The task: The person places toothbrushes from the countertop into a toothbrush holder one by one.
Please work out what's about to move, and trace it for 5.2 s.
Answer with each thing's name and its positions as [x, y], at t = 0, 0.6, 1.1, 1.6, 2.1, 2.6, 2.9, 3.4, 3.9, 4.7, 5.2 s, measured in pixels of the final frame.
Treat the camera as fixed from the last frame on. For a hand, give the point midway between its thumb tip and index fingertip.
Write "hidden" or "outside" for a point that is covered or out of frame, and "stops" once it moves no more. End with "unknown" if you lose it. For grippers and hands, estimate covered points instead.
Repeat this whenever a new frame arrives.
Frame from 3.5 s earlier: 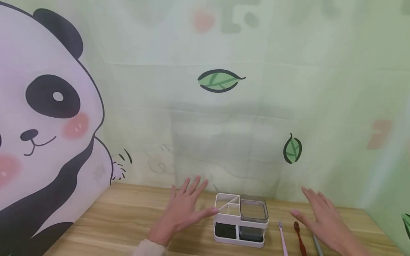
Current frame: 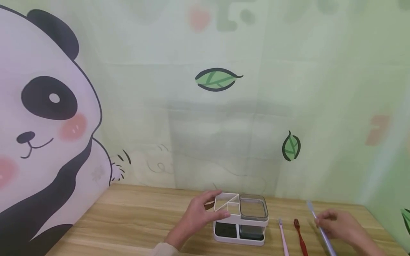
light blue toothbrush: [322, 232] [310, 217] [299, 198] [289, 185] [273, 178] [255, 178] [248, 181] [241, 185] [234, 193] [232, 202] [231, 204]
right hand: [304, 213] [295, 190] [287, 178] [281, 168] [268, 163] [251, 165] [244, 167] [237, 171] [229, 178] [227, 186] [226, 188]

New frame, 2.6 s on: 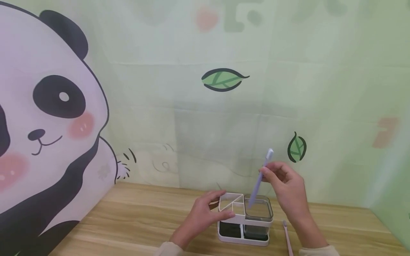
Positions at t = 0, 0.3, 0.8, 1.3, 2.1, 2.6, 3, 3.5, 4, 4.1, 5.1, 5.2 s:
light blue toothbrush: [260, 178] [253, 181] [246, 186] [239, 194] [236, 203] stops
right hand: [256, 166] [250, 167] [242, 171] [234, 178] [231, 186] [231, 188] [231, 188] [230, 188] [237, 184] [242, 183] [271, 192] [274, 193]

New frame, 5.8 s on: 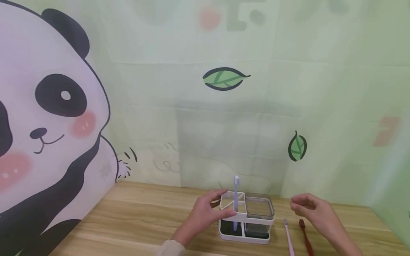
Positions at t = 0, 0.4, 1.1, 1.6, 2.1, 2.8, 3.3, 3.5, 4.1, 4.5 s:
dark red toothbrush: [306, 240] [306, 240] [306, 240] [306, 240] [307, 238] [308, 236] [310, 229] [311, 226] [299, 215] [283, 197]
right hand: [282, 196] [286, 202] [294, 216] [295, 223] unknown

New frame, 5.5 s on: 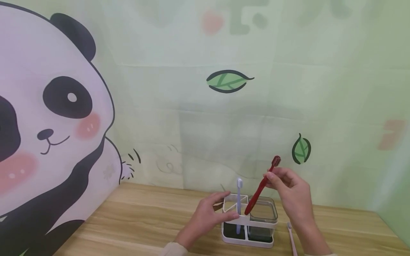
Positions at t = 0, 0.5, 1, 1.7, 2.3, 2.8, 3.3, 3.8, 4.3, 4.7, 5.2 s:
dark red toothbrush: [262, 186] [257, 188] [251, 195] [247, 202] [246, 206] stops
right hand: [261, 168] [255, 171] [249, 177] [243, 185] [242, 188] [242, 190] [248, 187] [265, 187] [283, 194] [286, 199] [287, 211]

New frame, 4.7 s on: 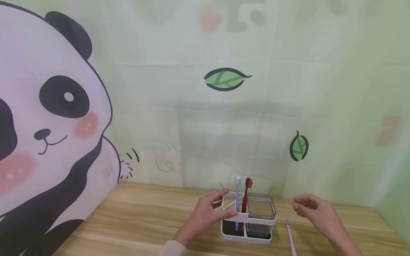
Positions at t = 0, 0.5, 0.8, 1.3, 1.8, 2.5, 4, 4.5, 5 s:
pink toothbrush: [291, 239] [291, 239] [291, 239] [291, 239] [292, 239] [297, 239] [304, 226] [302, 224] [297, 211]
right hand: [284, 196] [285, 208] [284, 215] [281, 220] [281, 222] [282, 223] [287, 200] [288, 195] [285, 184]

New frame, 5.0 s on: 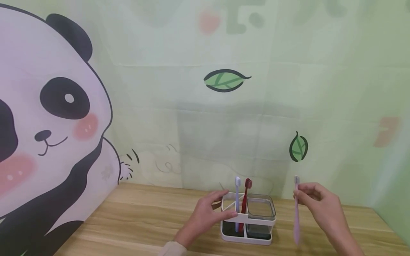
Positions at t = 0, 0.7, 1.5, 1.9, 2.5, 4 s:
pink toothbrush: [297, 211] [281, 194] [268, 187] [262, 186] [252, 194] [245, 209]
right hand: [285, 184] [276, 171] [266, 166] [262, 167] [251, 175] [243, 189]

